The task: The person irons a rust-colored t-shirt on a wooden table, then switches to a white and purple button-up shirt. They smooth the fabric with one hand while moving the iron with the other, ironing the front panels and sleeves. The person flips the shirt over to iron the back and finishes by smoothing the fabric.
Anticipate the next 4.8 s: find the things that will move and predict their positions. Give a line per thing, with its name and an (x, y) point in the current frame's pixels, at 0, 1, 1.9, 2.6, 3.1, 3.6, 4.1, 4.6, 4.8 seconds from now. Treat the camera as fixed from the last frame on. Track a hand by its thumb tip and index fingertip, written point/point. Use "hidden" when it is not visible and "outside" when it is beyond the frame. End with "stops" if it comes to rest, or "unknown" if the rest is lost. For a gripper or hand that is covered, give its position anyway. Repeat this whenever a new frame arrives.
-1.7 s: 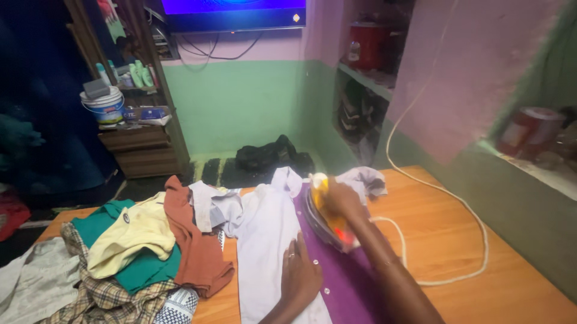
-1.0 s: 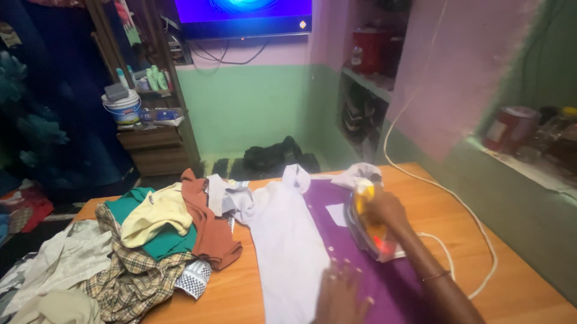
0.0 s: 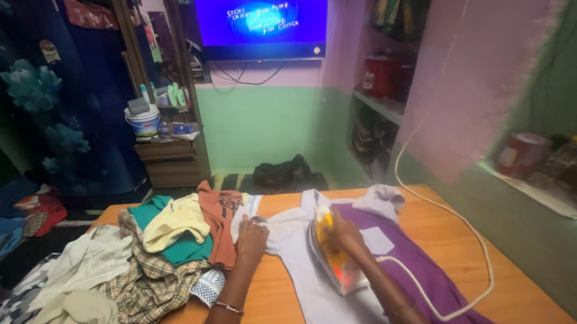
yellow and white clothes iron: (334, 252) (308, 215) (305, 209) (303, 210) (320, 236) (305, 209) (322, 237) (314, 217) (330, 239)
left hand: (262, 235)/(263, 230) (291, 247)/(260, 219) (285, 247)/(259, 215) (286, 249)/(261, 216) stops
right hand: (327, 228)/(333, 208) (304, 198)/(308, 181) (301, 195)/(305, 176) (299, 195)/(304, 179) (315, 221)/(316, 200) (302, 196)/(306, 179) (316, 221)/(320, 200) (307, 203)/(307, 179) (322, 223)/(321, 199)

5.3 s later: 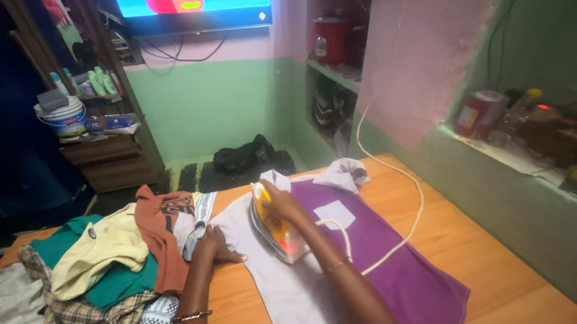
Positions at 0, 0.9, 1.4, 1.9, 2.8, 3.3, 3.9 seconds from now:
yellow and white clothes iron: (277, 223) (278, 238) (266, 226) (273, 242) (255, 214) (299, 259) (263, 230)
left hand: (243, 261)/(212, 226) (241, 262)/(212, 228) (240, 263)/(211, 227) (242, 263)/(211, 229) (240, 260)/(212, 227) (237, 247)/(212, 226) (219, 247)/(218, 233)
right hand: (265, 205)/(262, 179) (267, 220)/(262, 192) (257, 205)/(254, 180) (262, 223)/(257, 196) (247, 200)/(239, 175) (287, 245)/(278, 211) (252, 213)/(251, 188)

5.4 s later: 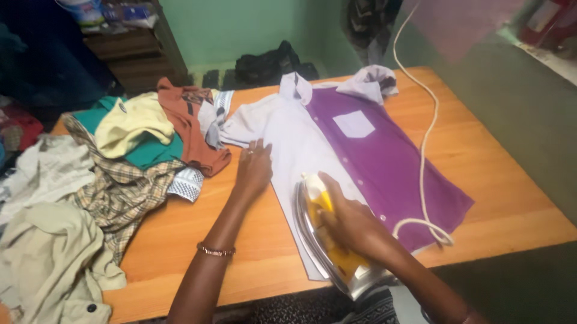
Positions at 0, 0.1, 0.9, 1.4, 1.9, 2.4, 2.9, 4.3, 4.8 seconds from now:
yellow and white clothes iron: (337, 236) (331, 227) (337, 211) (318, 150) (347, 215) (311, 150) (328, 185) (462, 197) (384, 155)
left hand: (268, 160)/(268, 147) (271, 159)/(267, 145) (274, 155)/(269, 147) (283, 148)/(275, 133) (282, 149)/(273, 134) (280, 148)/(273, 133) (266, 150)/(271, 131) (380, 240)/(393, 221) (359, 240)/(374, 233)
right hand: (321, 208)/(326, 172) (318, 200)/(324, 165) (326, 183)/(335, 151) (311, 129)/(317, 101) (337, 187)/(346, 157) (304, 128)/(310, 102) (319, 157)/(326, 127) (462, 173)/(477, 137) (377, 133)/(377, 106)

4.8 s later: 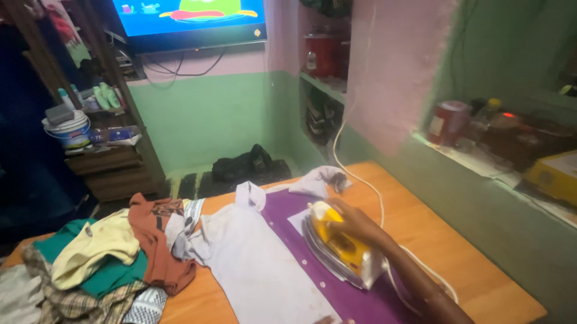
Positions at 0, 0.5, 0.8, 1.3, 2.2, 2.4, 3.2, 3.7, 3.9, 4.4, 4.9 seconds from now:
yellow and white clothes iron: (341, 245) (304, 205) (310, 207) (392, 300) (351, 258) (376, 272) (400, 254) (449, 231) (446, 233) (433, 246) (428, 245)
white and purple button-up shirt: (299, 258) (299, 258) (299, 258) (299, 258) (299, 258) (299, 258) (306, 264) (273, 286) (269, 284) (265, 289) (264, 284)
left hand: outside outside/(356, 312) outside/(362, 323) (344, 316)/(339, 316) outside outside outside (271, 322)/(262, 304) (327, 304)/(308, 266) (315, 291)/(327, 272) (315, 290)/(326, 273)
right hand: (330, 224)/(326, 199) (297, 188)/(296, 168) (303, 193)/(301, 171) (387, 275)/(378, 242) (339, 239)/(337, 211) (365, 248)/(368, 221) (410, 238)/(429, 213) (455, 239)/(490, 230) (453, 245)/(483, 238) (434, 271)/(438, 256) (417, 308)/(430, 295)

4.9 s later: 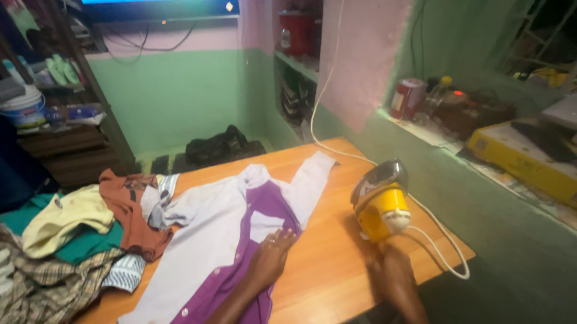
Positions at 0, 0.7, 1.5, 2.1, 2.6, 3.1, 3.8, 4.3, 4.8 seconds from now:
white and purple button-up shirt: (236, 248) (237, 237) (223, 225) (222, 232) (231, 235) (234, 231) (227, 209) (231, 230) (226, 233)
left hand: (283, 249)/(293, 235) (262, 256)/(257, 240) (232, 208)/(223, 195) (271, 255)/(265, 246) (241, 237)/(227, 215) (186, 230)/(184, 224) (174, 166)/(166, 148) (232, 243)/(210, 225) (266, 253)/(249, 224)
right hand: (370, 256)/(382, 245) (306, 235)/(302, 224) (298, 232)/(302, 228) (285, 211)/(285, 207) (293, 231)/(297, 231) (289, 215)/(288, 212) (271, 222)/(269, 216) (302, 210)/(302, 208) (307, 201)/(306, 201)

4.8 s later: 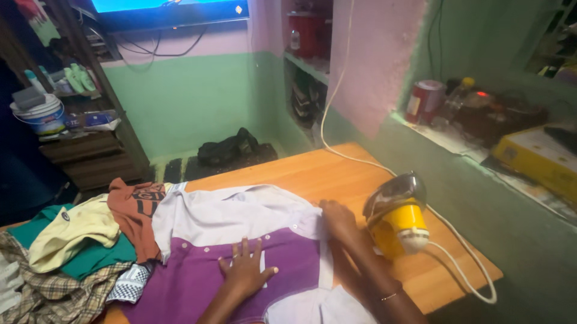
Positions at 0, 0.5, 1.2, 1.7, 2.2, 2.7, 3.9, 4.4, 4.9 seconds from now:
yellow and white clothes iron: (396, 216) (396, 216) (385, 219) (329, 247) (320, 216) (306, 214) (310, 236) (314, 224) (308, 211)
left hand: (279, 270)/(262, 238) (323, 278)/(314, 242) (324, 308)/(325, 286) (268, 213)/(267, 220) (277, 161)/(278, 159) (269, 216)/(264, 199) (258, 224)/(247, 208) stops
right hand: (323, 214)/(323, 213) (380, 261)/(390, 260) (386, 216)/(390, 207) (324, 222)/(324, 228) (318, 209)/(317, 213) (303, 191)/(305, 198) (306, 209)/(311, 216) (309, 200)/(313, 209) (302, 188)/(310, 196)

